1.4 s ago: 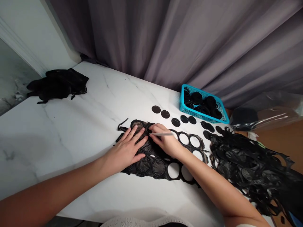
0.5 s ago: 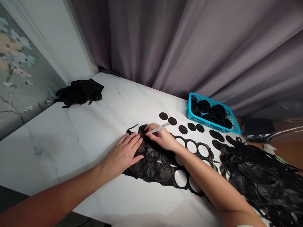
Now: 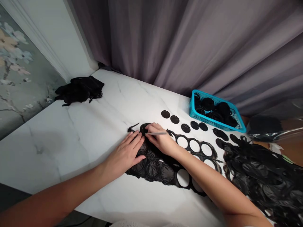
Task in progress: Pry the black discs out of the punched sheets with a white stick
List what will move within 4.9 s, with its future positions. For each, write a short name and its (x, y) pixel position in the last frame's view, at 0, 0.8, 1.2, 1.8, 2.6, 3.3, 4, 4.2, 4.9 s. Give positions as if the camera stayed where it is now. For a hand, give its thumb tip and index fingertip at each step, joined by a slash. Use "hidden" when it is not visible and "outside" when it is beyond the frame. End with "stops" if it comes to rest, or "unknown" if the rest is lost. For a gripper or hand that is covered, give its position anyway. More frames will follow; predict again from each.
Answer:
white stick: (157, 134) (157, 146) (156, 147) (182, 129) (172, 148) (199, 131) (188, 154) (187, 154) (203, 177)
left hand: (146, 154)/(145, 139) (138, 170)/(142, 157) (138, 171)/(143, 158) (137, 169)/(144, 158) (149, 175)/(155, 163) (150, 175)/(155, 163) (160, 181)/(167, 166) (160, 181)/(167, 166) (155, 189)/(169, 177)
right hand: (146, 135)/(146, 138) (146, 150)/(147, 154) (145, 150)/(148, 155) (174, 126)/(171, 128) (159, 153)/(161, 158) (189, 129)/(186, 131) (173, 155)/(176, 161) (173, 156)/(175, 161) (189, 165)/(185, 166)

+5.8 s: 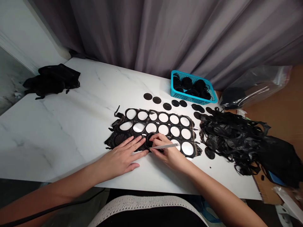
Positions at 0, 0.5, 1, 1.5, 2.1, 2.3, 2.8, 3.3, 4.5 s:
white stick: (164, 146) (186, 132) (251, 135) (168, 140) (149, 143) (147, 158) (159, 122) (132, 141) (274, 148)
left hand: (140, 163)/(150, 152) (138, 163)/(149, 152) (138, 165)/(147, 151) (127, 165)/(135, 151) (127, 166)/(135, 152) (127, 165)/(135, 152) (125, 165)/(131, 152) (115, 166)/(120, 154) (135, 151)/(136, 152)
right hand: (152, 149)/(154, 153) (174, 128)/(171, 129) (228, 131)/(229, 133) (153, 140)/(156, 144) (137, 148)/(142, 152) (136, 153)/(135, 157) (146, 123)/(145, 125) (121, 149)/(124, 152) (250, 136)/(251, 143)

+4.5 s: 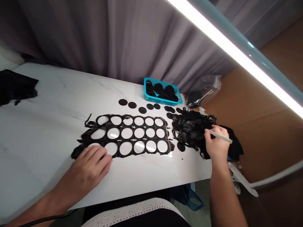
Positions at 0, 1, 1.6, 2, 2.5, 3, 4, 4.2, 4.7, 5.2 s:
white stick: (219, 136) (175, 135) (180, 123) (173, 121) (166, 130) (172, 114) (168, 115) (180, 110) (165, 136) (161, 143)
left hand: (110, 160)/(111, 162) (154, 150)/(158, 136) (153, 151)/(158, 138) (155, 147)/(159, 134) (155, 148)/(160, 135) (151, 148)/(154, 134) (147, 148)/(151, 134) (146, 150)/(151, 135) (144, 155)/(149, 140) (144, 155)/(149, 141)
right hand: (205, 129)/(206, 135) (164, 135)/(165, 138) (176, 121)/(174, 123) (162, 122)/(163, 125) (160, 126)/(158, 127) (163, 115)/(165, 118) (165, 113)/(162, 114) (170, 110)/(172, 113) (153, 137)/(156, 141) (152, 140)/(151, 143)

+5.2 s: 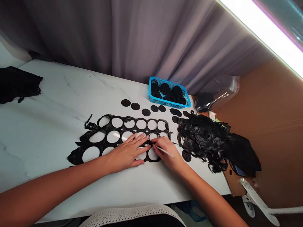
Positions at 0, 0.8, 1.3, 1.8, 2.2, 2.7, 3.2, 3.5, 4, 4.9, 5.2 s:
white stick: (164, 151) (173, 161) (162, 179) (194, 148) (160, 156) (154, 169) (177, 140) (170, 131) (155, 146) (185, 117) (169, 118)
bunch of thin black trimmings: hidden hidden hidden hidden (142, 149) (138, 157) (163, 135) (151, 133) (140, 138) (171, 117) (150, 122)
left hand: (144, 162)/(151, 147) (142, 173)/(151, 161) (141, 173)/(151, 162) (137, 175)/(149, 162) (128, 178)/(139, 165) (127, 177)/(138, 165) (126, 179)/(137, 166) (131, 166)/(138, 153) (134, 163)/(137, 148) (130, 163)/(137, 149) (134, 150)/(139, 136)
right hand: (153, 147)/(153, 150) (158, 158)/(160, 164) (154, 164)/(152, 168) (178, 140)/(176, 142) (145, 158)/(146, 163) (141, 166)/(141, 170) (168, 133)/(166, 135) (154, 131)/(157, 136) (143, 145)/(147, 150) (171, 115)/(174, 120) (154, 118)/(161, 121)

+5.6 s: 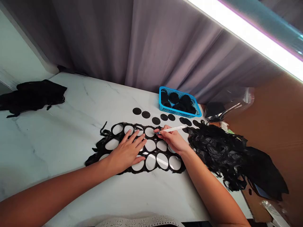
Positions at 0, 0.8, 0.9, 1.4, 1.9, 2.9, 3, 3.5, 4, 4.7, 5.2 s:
white stick: (174, 129) (165, 138) (158, 145) (165, 133) (165, 134) (160, 125) (157, 128) (153, 135) (149, 153) (158, 135) (154, 149)
bunch of thin black trimmings: (160, 132) (151, 133) (151, 133) (152, 131) (151, 131) (147, 127) (143, 129) (141, 132) (141, 134) (141, 140) (141, 145)
left hand: (145, 157)/(147, 142) (147, 158)/(150, 145) (147, 158)/(150, 145) (146, 158)/(149, 146) (147, 159)/(149, 146) (142, 158)/(149, 149) (137, 154)/(142, 144) (137, 156)/(140, 142) (137, 156)/(140, 143) (134, 170)/(138, 158) (133, 171)/(138, 158)
right hand: (160, 131)/(165, 134) (151, 138)/(154, 142) (151, 139)/(152, 143) (154, 134)/(158, 137) (153, 136)/(157, 139) (147, 129)/(154, 131) (145, 133)/(151, 135) (142, 138)/(148, 142) (142, 142)/(141, 145) (144, 141)/(149, 143) (142, 153)/(148, 157)

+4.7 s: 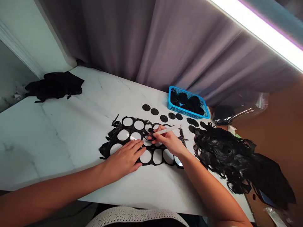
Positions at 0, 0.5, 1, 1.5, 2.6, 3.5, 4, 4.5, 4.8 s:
white stick: (167, 130) (161, 142) (157, 155) (171, 145) (183, 139) (173, 131) (157, 123) (163, 118) (175, 114)
bunch of thin black trimmings: (150, 133) (149, 138) (150, 136) (153, 145) (176, 135) (156, 141) (153, 132) (155, 124) (159, 121)
left hand: (141, 160)/(146, 149) (140, 161)/(146, 149) (140, 161)/(145, 149) (137, 175)/(142, 165) (134, 175)/(142, 167) (155, 191)/(159, 169) stops
right hand: (153, 133)/(157, 136) (150, 145)/(155, 149) (157, 142)/(154, 144) (155, 149)/(160, 153) (174, 138)/(173, 142) (164, 133)/(166, 136) (155, 119)/(159, 118) (159, 113)/(164, 112) (163, 111)/(166, 109)

